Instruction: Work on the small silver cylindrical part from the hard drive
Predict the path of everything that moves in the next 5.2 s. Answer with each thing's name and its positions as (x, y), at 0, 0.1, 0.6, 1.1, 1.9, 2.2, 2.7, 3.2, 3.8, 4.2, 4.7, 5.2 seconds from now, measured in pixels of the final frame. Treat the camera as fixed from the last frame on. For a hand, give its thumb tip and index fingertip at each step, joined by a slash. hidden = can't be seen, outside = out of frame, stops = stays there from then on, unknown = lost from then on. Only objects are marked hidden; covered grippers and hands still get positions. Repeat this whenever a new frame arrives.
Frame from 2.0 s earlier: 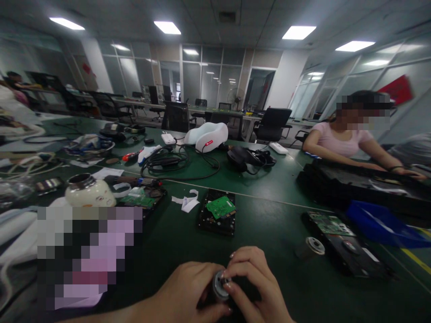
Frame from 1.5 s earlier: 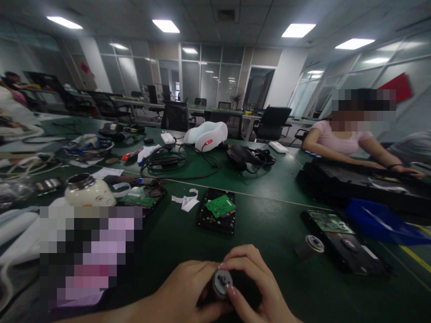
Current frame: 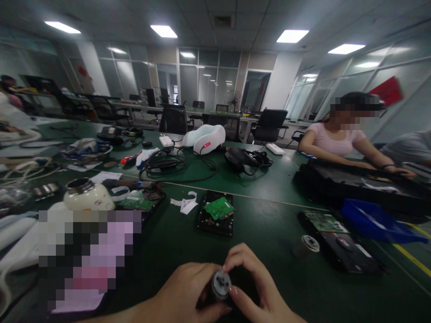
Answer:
tiny metal ring: (222, 281) (223, 281) (224, 282) (223, 282) (223, 282) (224, 282) (225, 281) (223, 256) (232, 254) (224, 284) stops
left hand: (223, 306)/(220, 295) (223, 307)/(221, 296) (222, 311)/(224, 297) (223, 311)/(223, 296) (222, 310)/(221, 294) (223, 313)/(225, 291) (223, 309)/(224, 294) (224, 312)/(220, 295) (223, 313)/(221, 295) (223, 311)/(227, 295) (222, 308)/(230, 293) (225, 311)/(228, 295)
right hand: (230, 284)/(226, 277) (232, 286)/(226, 280) (237, 278)/(232, 286) (236, 276)/(229, 280) (229, 285)/(219, 273) (229, 283)/(219, 280) (221, 284)/(218, 283) (227, 257)/(222, 255) (231, 256)/(228, 254) (223, 284)/(219, 283) (225, 290)/(217, 278) (230, 283)/(229, 281)

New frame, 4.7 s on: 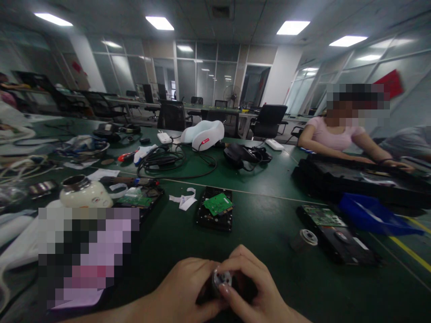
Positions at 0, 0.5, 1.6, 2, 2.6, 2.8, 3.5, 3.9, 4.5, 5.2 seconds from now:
tiny metal ring: (222, 277) (223, 276) (223, 278) (223, 276) (223, 276) (223, 276) (228, 274) (223, 253) (223, 253) (222, 275)
left hand: (221, 301)/(229, 286) (224, 304)/(227, 289) (224, 303)/(229, 287) (222, 303)/(225, 290) (223, 303)/(224, 292) (223, 302)/(225, 290) (225, 302)/(229, 287) (222, 305)/(222, 287) (223, 306)/(220, 291) (222, 301)/(225, 288)
right hand: (223, 283)/(216, 272) (229, 277)/(228, 275) (226, 281)/(218, 277) (228, 282)/(225, 274) (226, 282)/(226, 274) (226, 281)/(226, 275) (220, 279)/(217, 276) (225, 256)/(221, 250) (226, 254)/(222, 249) (226, 282)/(215, 265)

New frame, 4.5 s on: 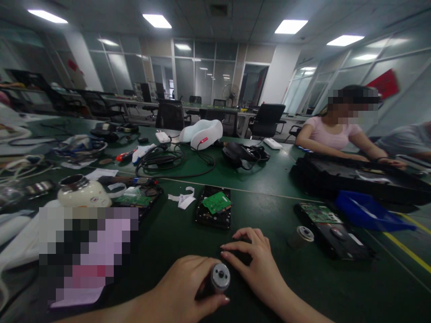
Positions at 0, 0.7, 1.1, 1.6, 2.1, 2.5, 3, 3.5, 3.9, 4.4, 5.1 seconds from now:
tiny metal ring: (222, 250) (220, 271) (221, 273) (221, 273) (221, 273) (220, 273) (220, 273) (221, 274) (221, 272) (233, 247) (226, 250)
left hand: (222, 302)/(218, 287) (221, 297)/(223, 284) (221, 295)/(225, 282) (220, 298)/(225, 280) (221, 297)/(225, 282) (221, 297)/(223, 282) (221, 299)/(220, 285) stops
right hand: (225, 251)/(221, 247) (224, 278)/(214, 261) (228, 278)/(214, 262) (226, 278)/(212, 266) (217, 275)/(209, 259) (229, 278)/(217, 266) (231, 275)/(223, 267) (225, 278)/(214, 270) (217, 277)/(222, 275) (229, 250)/(236, 255) (229, 250)/(226, 248)

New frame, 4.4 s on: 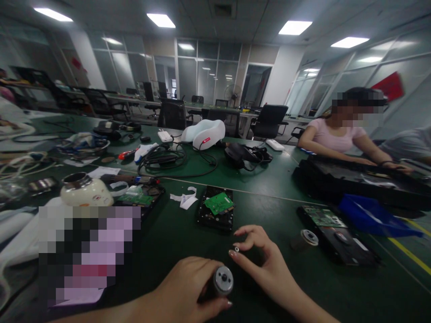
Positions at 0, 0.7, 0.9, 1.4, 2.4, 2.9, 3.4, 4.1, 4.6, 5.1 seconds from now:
tiny metal ring: (236, 249) (229, 252) (234, 257) (224, 275) (224, 277) (233, 251) (229, 254) (225, 277) (225, 277) (232, 247)
right hand: (232, 253)/(239, 257) (231, 252)/(229, 250) (234, 257)/(228, 255) (226, 277)/(219, 273) (231, 280)/(219, 271) (232, 255)/(229, 253) (232, 254)/(229, 252) (229, 275)/(227, 274) (230, 281)/(219, 266) (233, 251)/(227, 248)

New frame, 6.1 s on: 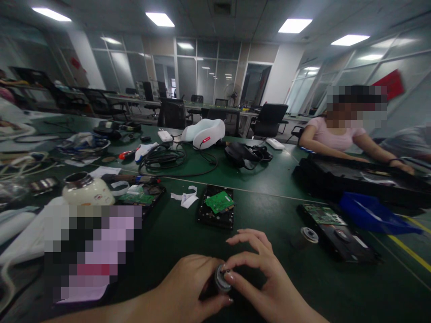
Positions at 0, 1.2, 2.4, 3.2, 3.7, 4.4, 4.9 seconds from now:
tiny metal ring: (226, 272) (229, 251) (226, 274) (226, 269) (229, 254) (226, 273) (225, 274)
right hand: (227, 271)/(223, 270) (232, 252)/(228, 246) (226, 274)/(229, 277) (228, 265)/(224, 264) (229, 257)/(226, 249) (225, 273)/(224, 273) (236, 269)/(222, 261)

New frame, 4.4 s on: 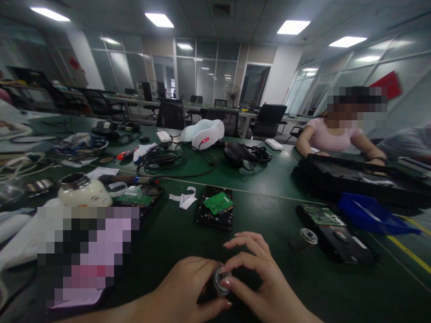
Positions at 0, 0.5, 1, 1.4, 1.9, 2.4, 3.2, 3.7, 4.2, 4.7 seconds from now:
tiny metal ring: (224, 275) (223, 276) (223, 276) (231, 256) (227, 257) (226, 278) (224, 277) (224, 276) (229, 257) (225, 277)
right hand: (223, 276)/(223, 276) (234, 272)/(220, 263) (233, 276)/(216, 261) (231, 257)/(224, 255) (229, 258)/(226, 255) (226, 278)/(220, 278) (234, 265)/(236, 280) (226, 273)/(221, 272) (228, 260)/(225, 253) (224, 277)/(220, 276)

